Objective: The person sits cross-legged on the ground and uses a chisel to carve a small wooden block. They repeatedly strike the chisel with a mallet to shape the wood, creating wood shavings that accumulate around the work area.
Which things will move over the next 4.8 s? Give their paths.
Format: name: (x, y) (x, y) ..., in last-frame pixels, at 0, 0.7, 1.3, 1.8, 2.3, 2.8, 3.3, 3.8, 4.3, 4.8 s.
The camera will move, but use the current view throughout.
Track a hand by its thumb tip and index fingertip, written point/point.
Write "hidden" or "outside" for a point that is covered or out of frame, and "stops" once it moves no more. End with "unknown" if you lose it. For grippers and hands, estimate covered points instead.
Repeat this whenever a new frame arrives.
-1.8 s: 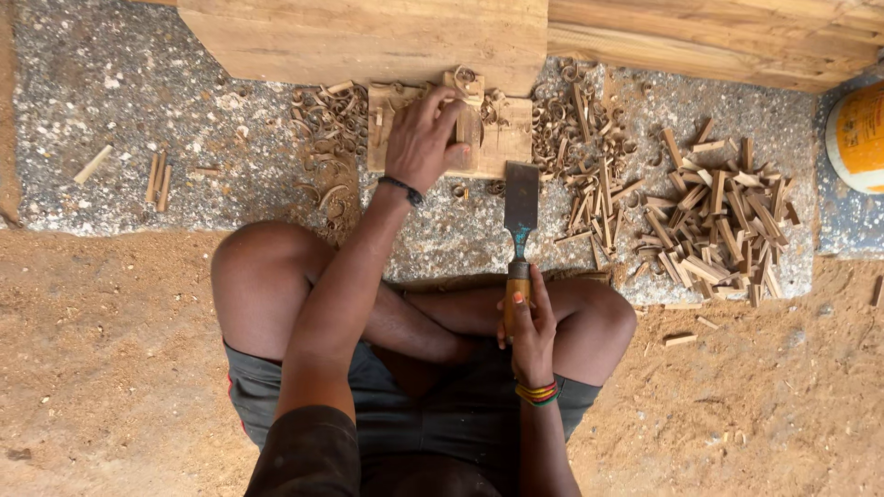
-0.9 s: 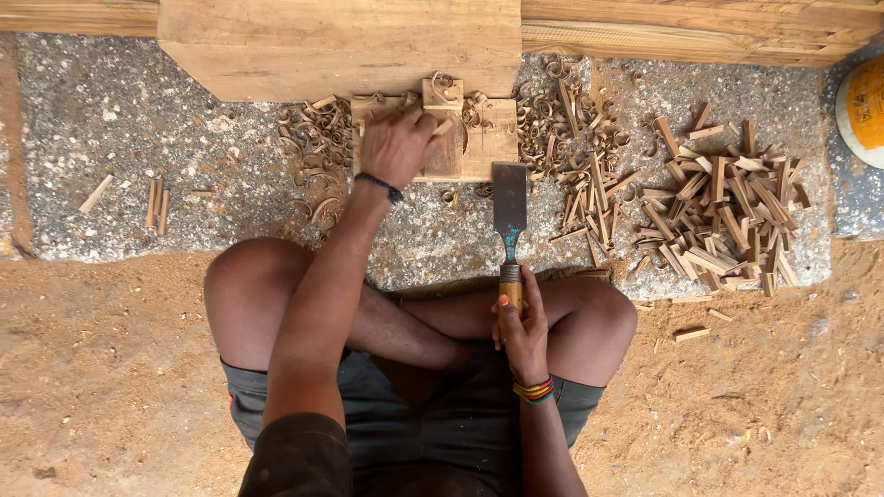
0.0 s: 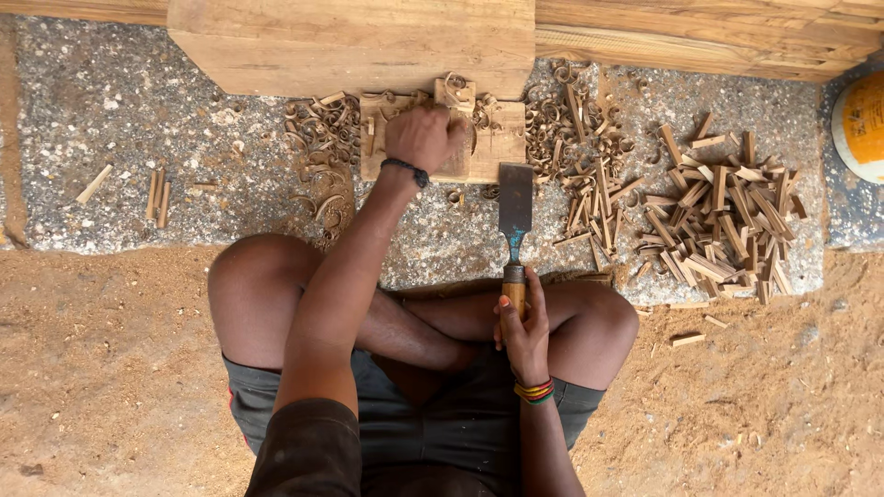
wide chisel with wooden handle: (514, 250) (492, 245) (489, 242) (482, 240) (481, 231) (480, 218) (486, 223) (532, 247) (525, 244) (524, 242)
small wooden stick workpiece: (454, 127) (461, 130) (461, 130) (461, 130) (461, 130) (461, 130) (461, 130) (461, 130) (450, 150) (455, 133)
left hand: (463, 118)/(438, 132) (546, 252)/(538, 224) (542, 252)/(524, 232) (535, 258)/(541, 209) (534, 248)/(530, 208) (537, 231)/(513, 206) (513, 220)/(515, 193) (458, 166)/(447, 132) (457, 165)/(441, 138) (465, 166)/(440, 112)
right hand: (504, 299)/(529, 268) (504, 298)/(510, 264) (505, 292)/(508, 262) (494, 287)/(499, 258) (489, 279)/(495, 250) (486, 265)/(493, 232) (496, 272)/(504, 235) (533, 291)/(544, 262) (527, 287)/(538, 259) (525, 290)/(539, 259)

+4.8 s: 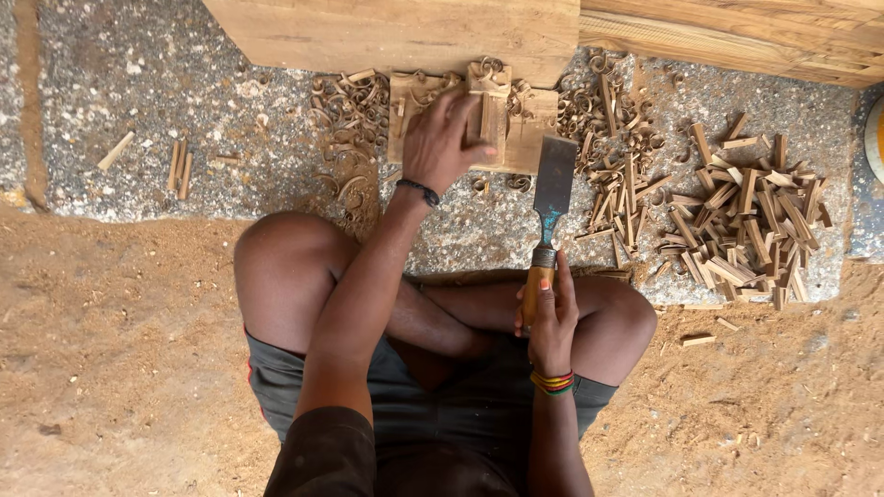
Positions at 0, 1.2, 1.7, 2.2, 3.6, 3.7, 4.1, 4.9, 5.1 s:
wide chisel with wooden handle: (547, 232) (505, 227) (508, 207) (521, 213) (512, 232) (511, 233) (510, 230) (509, 216) (506, 213)
left hand: (491, 152)/(470, 95) (553, 226)/(524, 225) (569, 207)/(527, 206) (580, 215)/(582, 208) (568, 228)/(536, 228) (567, 224)/(531, 227) (566, 215)/(532, 221) (565, 211)/(533, 212) (564, 210)/(544, 206)
right hand: (545, 280)/(560, 250) (513, 277)/(521, 243) (504, 249)/(521, 220) (528, 263)/(536, 227) (524, 279)/(529, 248) (524, 278)/(530, 247) (518, 276)/(526, 243) (509, 260)/(522, 229) (508, 256)/(520, 226)

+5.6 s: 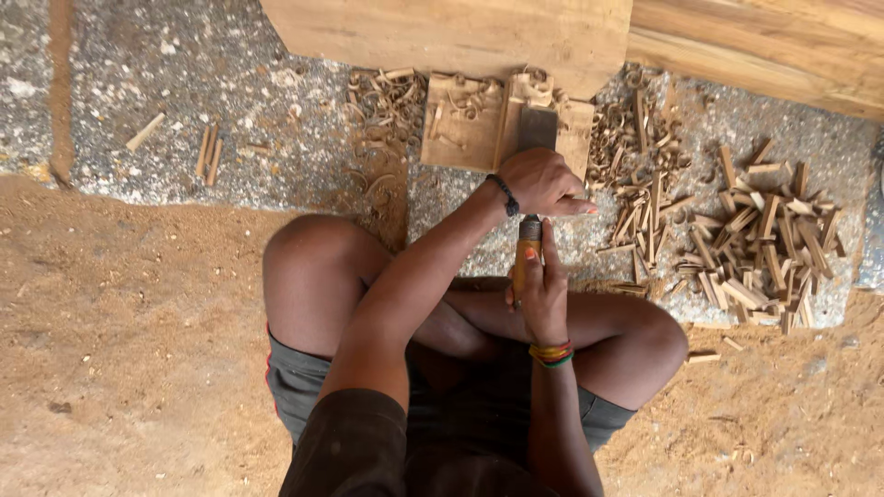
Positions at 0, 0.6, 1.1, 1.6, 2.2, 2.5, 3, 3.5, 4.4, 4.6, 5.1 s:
wide chisel with wooden handle: (532, 207) (545, 208) (569, 243) (560, 238) (542, 242) (541, 237) (535, 233) (529, 223) (543, 223) (554, 236) (549, 240)
left hand: (592, 214)/(564, 202) (574, 214)/(578, 195) (518, 159)/(509, 128) (512, 145)/(494, 120) (600, 255)/(616, 210) (595, 253)/(570, 232) (590, 250)/(561, 224) (579, 235)/(537, 224) (600, 236)/(569, 223) (613, 247)/(576, 236) (603, 244)/(571, 235)
right hand: (533, 250)/(544, 219) (546, 260)/(558, 223) (567, 286)/(577, 258) (560, 283)/(569, 253) (553, 292)/(557, 258) (556, 285)/(557, 255) (550, 284)/(553, 252) (536, 273)/(543, 239) (557, 276)/(560, 241) (567, 287)/(567, 254) (568, 293)/(567, 257)

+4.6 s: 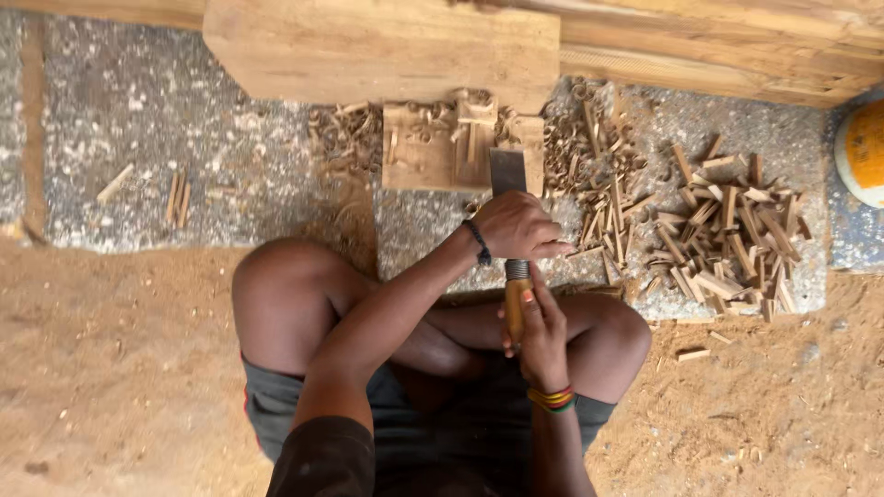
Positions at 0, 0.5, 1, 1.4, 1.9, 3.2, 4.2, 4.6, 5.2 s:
wide chisel with wooden handle: (514, 246) (511, 250) (506, 247) (495, 243) (495, 228) (530, 240) (519, 240) (494, 250) (495, 241)
left hand: (570, 250)/(536, 244) (561, 249)/(533, 244) (558, 239)/(525, 239) (546, 240)/(539, 236) (544, 228)/(518, 225) (475, 174)/(467, 149) (482, 168)/(457, 112) (542, 249)/(529, 228) (542, 233)/(511, 225)
right hand: (529, 291)/(529, 261) (532, 297)/(530, 265) (526, 293)/(525, 260) (509, 289)/(512, 257) (506, 272)/(511, 243) (530, 284)/(540, 257) (528, 285)/(535, 256) (509, 296)/(514, 266) (511, 287)/(514, 256)

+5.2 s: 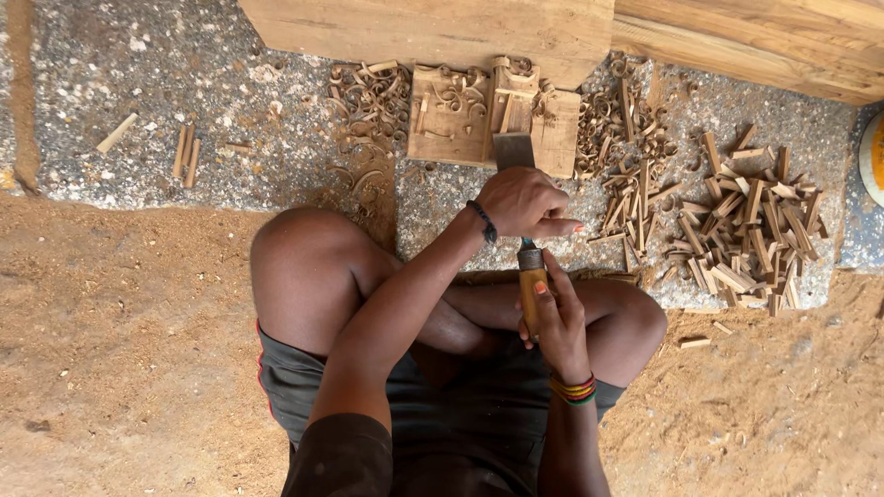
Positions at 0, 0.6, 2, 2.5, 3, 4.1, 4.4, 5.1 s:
wide chisel with wooden handle: (526, 235) (528, 221) (528, 249) (526, 243) (528, 236) (525, 217) (541, 245) (532, 254)
left hand: (578, 231)/(543, 218) (583, 216)/(546, 203) (583, 243)/(548, 239) (580, 238)/(541, 232) (580, 232)/(542, 222) (577, 229)/(544, 215) (596, 252)/(577, 244) (583, 256)/(565, 250)
right hand: (542, 286)/(545, 252) (541, 270)/(547, 235) (548, 304)/(550, 266) (546, 296)/(548, 258) (542, 289)/(546, 250) (534, 273)/(541, 236) (555, 303)/(560, 263) (550, 310)/(551, 270)

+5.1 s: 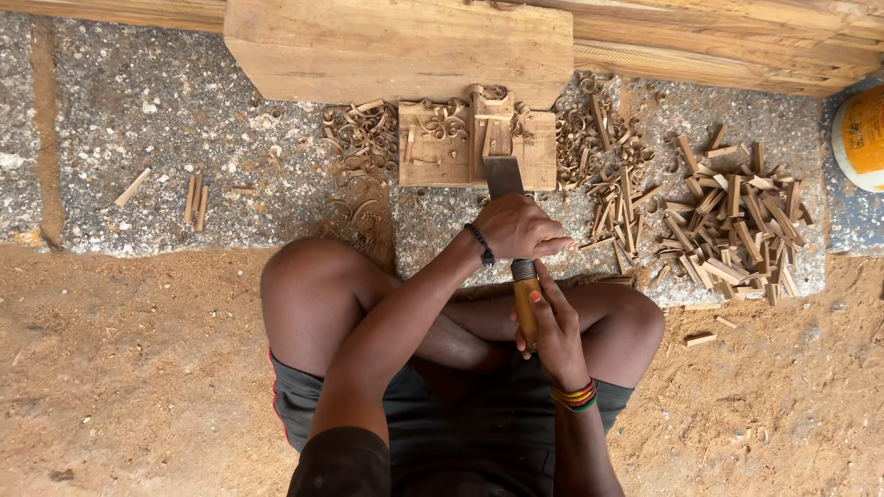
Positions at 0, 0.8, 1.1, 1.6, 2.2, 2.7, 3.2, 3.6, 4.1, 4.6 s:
wide chisel with wooden handle: (518, 248) (520, 246) (520, 246) (517, 236) (514, 218) (557, 236) (540, 250) (535, 247) (508, 233) (519, 211)
left hand: (566, 246)/(550, 243) (570, 237)/(542, 237) (568, 232)/(540, 235) (566, 225)/(542, 224) (567, 214)/(544, 207) (517, 189)/(512, 176) (479, 162)/(467, 146) (498, 170)/(483, 137) (480, 150)/(471, 131) (491, 158)/(466, 134)
right hand: (539, 297)/(537, 261) (538, 293)/(540, 259) (536, 292)/(538, 257) (531, 278)/(534, 245) (524, 261)/(529, 228) (558, 280)/(567, 252) (545, 292)/(550, 265) (544, 293)/(548, 264) (530, 284)/(528, 248) (529, 257)/(532, 230)

